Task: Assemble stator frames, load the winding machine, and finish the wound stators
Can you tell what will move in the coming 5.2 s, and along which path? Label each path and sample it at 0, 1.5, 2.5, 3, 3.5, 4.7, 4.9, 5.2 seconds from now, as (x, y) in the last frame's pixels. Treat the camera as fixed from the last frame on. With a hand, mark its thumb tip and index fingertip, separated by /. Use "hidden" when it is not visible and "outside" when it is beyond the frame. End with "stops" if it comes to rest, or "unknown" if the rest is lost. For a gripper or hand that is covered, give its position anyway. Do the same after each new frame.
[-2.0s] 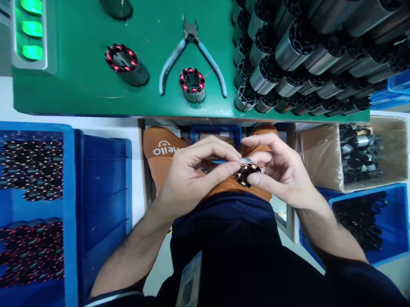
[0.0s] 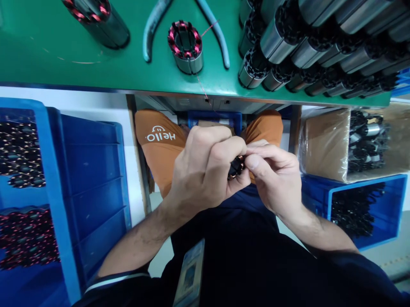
copper-wound stator: (236, 166) (246, 178) (248, 181) (249, 179) outside outside stops
copper-wound stator: outside outside outside outside outside (255, 146) (267, 134) (264, 137)
left hand: (254, 165)/(249, 147) (247, 184)/(256, 172) (244, 185)/(257, 175) (251, 184)/(258, 180) (45, 44)/(40, 45) unknown
right hand: (237, 165)/(241, 154) (256, 199)/(289, 192) (258, 190)/(280, 191) (264, 191)/(281, 195) (257, 189)/(257, 187) (311, 156)/(251, 124) unknown

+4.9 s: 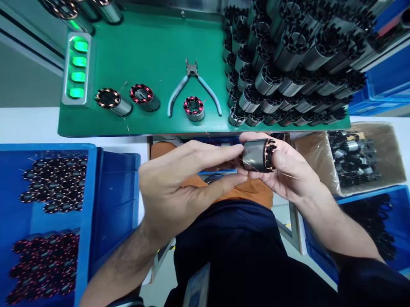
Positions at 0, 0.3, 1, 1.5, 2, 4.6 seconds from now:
copper-wound stator: (259, 155) (256, 158) (249, 167) (252, 160) (251, 160) hidden
left hand: (244, 172)/(250, 154) (235, 163)/(236, 161) (238, 178)/(233, 160) (218, 172)/(225, 165) (212, 159)/(213, 152) unknown
right hand: (266, 154)/(236, 138) (253, 159)/(234, 136) (249, 169)/(230, 151) (243, 163)/(241, 144) (235, 173)/(244, 144) (227, 186)/(227, 179)

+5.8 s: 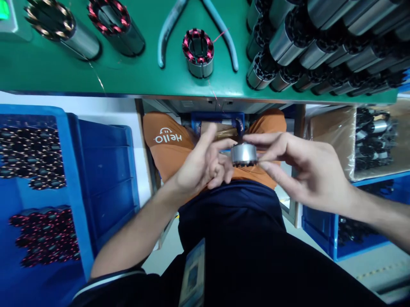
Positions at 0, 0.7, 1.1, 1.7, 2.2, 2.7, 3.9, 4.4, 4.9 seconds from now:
copper-wound stator: (244, 154) (258, 168) (250, 173) (253, 173) (249, 172) (247, 180) (137, 195) (217, 174) (209, 164)
blue-handled cutting pliers: (196, 10) (196, 10) (196, 10) (196, 10) (196, 10) (196, 10) hidden (253, 177) (252, 163)
right hand: (256, 172)/(262, 171) (273, 183)/(270, 186) (277, 190)/(300, 185) (289, 181)/(310, 177) (282, 180)/(316, 182) (269, 185)/(294, 196) unknown

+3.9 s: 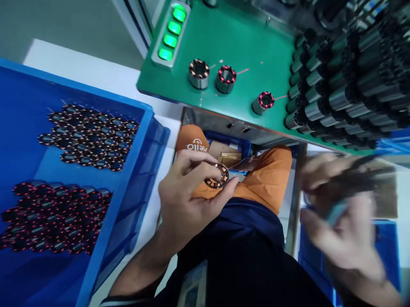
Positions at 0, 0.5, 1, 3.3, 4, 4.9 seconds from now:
copper-wound stator: (199, 73) (199, 73) (199, 73) (199, 73) (191, 70) (256, 168)
copper-wound stator: (217, 175) (262, 176) (253, 169) (29, 157) hidden hidden
blue-handled cutting pliers: hidden (278, 188) (275, 179) hidden (252, 182) (272, 181)
left hand: (231, 174)/(222, 181) (274, 178)/(266, 180) (266, 172)/(257, 174) (58, 159)/(45, 153) (211, 78)/(201, 78) (271, 173)/(261, 173)

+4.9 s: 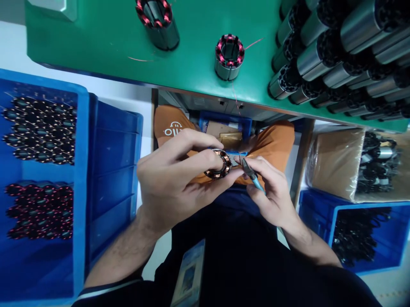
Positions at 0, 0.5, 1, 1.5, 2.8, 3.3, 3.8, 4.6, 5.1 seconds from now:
copper-wound stator: (218, 164) (216, 149) (229, 144) (233, 147) (7, 169) hidden hidden hidden hidden
pink-wound stator: (158, 22) (158, 22) (158, 22) (158, 22) (158, 22) (158, 22) (215, 139) (213, 168) (224, 142)
blue-handled cutting pliers: (252, 174) (254, 162) (248, 165) (252, 167) hidden (222, 178) (255, 174) (251, 179) (248, 164)
left hand: (240, 169)/(224, 171) (236, 162)/(218, 157) (249, 149)/(230, 149) (249, 155)/(230, 154) (12, 168)/(6, 165) (111, 44)/outside (230, 141)/(220, 147) (235, 173)/(216, 175) (247, 149)/(228, 151)
right hand: (248, 184)/(232, 162) (249, 172)/(236, 149) (244, 167)/(240, 142) (243, 168)/(240, 145) unknown

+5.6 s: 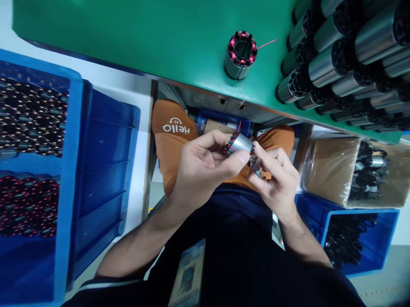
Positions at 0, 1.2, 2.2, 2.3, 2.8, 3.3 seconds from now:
pink-wound stator: (239, 146) outside hidden hidden hidden hidden
pink-wound stator: (240, 55) hidden (241, 152) (236, 158) (230, 166) (229, 148)
blue-handled cutting pliers: (256, 166) (235, 170) (270, 176) (265, 174) (262, 179) (253, 169)
left hand: (255, 152)/(238, 152) outside (255, 156)/(243, 160) (249, 158)/(239, 165) (253, 182)/(241, 178) (251, 152)/(231, 153)
right hand: (246, 168)/(243, 145) (225, 179)/(225, 160) (262, 184)/(259, 151) (258, 183)/(252, 148) (255, 186)/(241, 160) (249, 176)/(244, 147)

